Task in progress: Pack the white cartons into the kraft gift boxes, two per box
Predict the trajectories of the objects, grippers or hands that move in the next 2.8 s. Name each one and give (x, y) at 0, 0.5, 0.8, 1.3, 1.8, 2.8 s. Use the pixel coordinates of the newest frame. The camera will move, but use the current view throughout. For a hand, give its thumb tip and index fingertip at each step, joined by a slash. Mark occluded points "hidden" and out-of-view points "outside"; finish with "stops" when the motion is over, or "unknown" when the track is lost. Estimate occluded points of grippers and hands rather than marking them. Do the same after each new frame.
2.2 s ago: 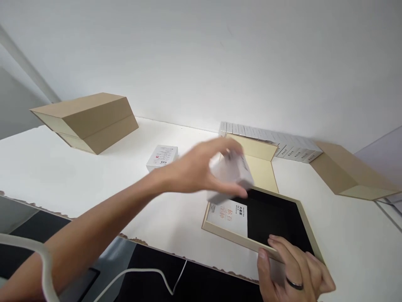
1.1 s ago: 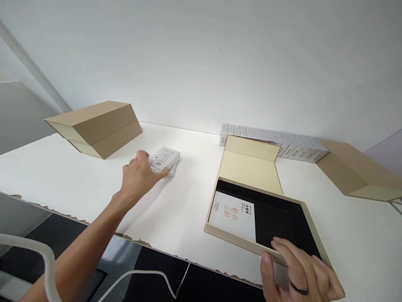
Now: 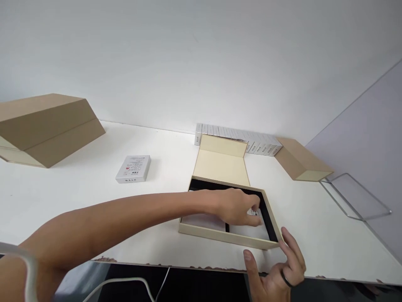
white printed carton: (134, 169) (134, 169) (138, 168) (169, 156) (252, 213) (252, 213)
left hand: (268, 229)/(255, 214) (254, 214)/(240, 201) (156, 169)/(138, 152) (176, 156)/(161, 127) (259, 250)/(249, 204) (226, 245)/(230, 206)
right hand: (245, 247)/(269, 248) (246, 245)/(268, 248) (247, 245)/(268, 271) (248, 245)/(266, 253) (267, 253)/(289, 245) (242, 246)/(238, 227)

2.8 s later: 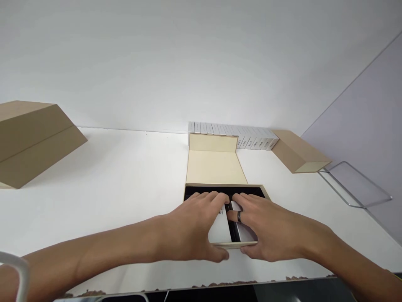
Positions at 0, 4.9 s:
right hand: (246, 257)/(240, 235) (290, 211)/(300, 206)

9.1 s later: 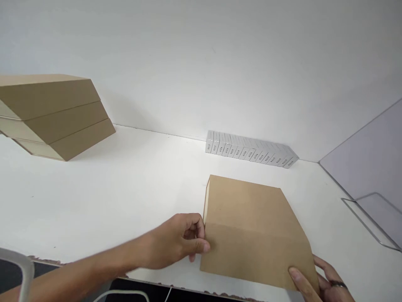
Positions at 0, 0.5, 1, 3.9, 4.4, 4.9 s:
kraft gift box with black lining: (254, 233) (247, 209) stops
white printed carton: hidden hidden hidden hidden (145, 168) (180, 176)
left hand: (212, 252)/(199, 249) (209, 149)/(200, 139) (222, 139)/(212, 131) unknown

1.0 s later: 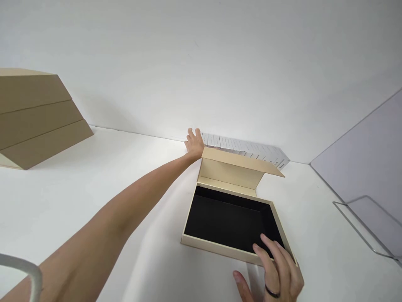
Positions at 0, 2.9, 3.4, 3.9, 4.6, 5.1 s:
white printed carton: hidden hidden (120, 175) (153, 188) (224, 239) (229, 236)
white printed carton: hidden hidden (131, 189) (129, 188) (123, 186) (123, 186)

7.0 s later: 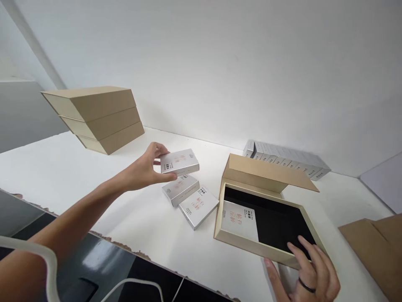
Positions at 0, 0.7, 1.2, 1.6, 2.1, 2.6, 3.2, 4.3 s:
white printed carton: (179, 162) (271, 203) (242, 217) (243, 225) stops
white printed carton: (180, 189) (180, 189) (180, 189) (180, 189) (181, 186) (255, 200) (291, 239) (286, 237)
white printed carton: (199, 206) (199, 206) (199, 206) (199, 206) (199, 206) (199, 206) (199, 206) (201, 180)
left hand: (179, 176)/(170, 157) (280, 187)/(286, 188) (265, 237)/(263, 231) (258, 257)/(265, 223) (183, 197)/(169, 180) (243, 218)/(229, 189) (290, 277)/(281, 224) (191, 196)/(180, 176)
right hand: (264, 256)/(283, 238) (269, 260)/(286, 244) (270, 259)/(286, 243) (270, 260)/(288, 245) (270, 260)/(290, 245) (279, 266)/(318, 253) (277, 269)/(315, 258) (273, 271)/(308, 257)

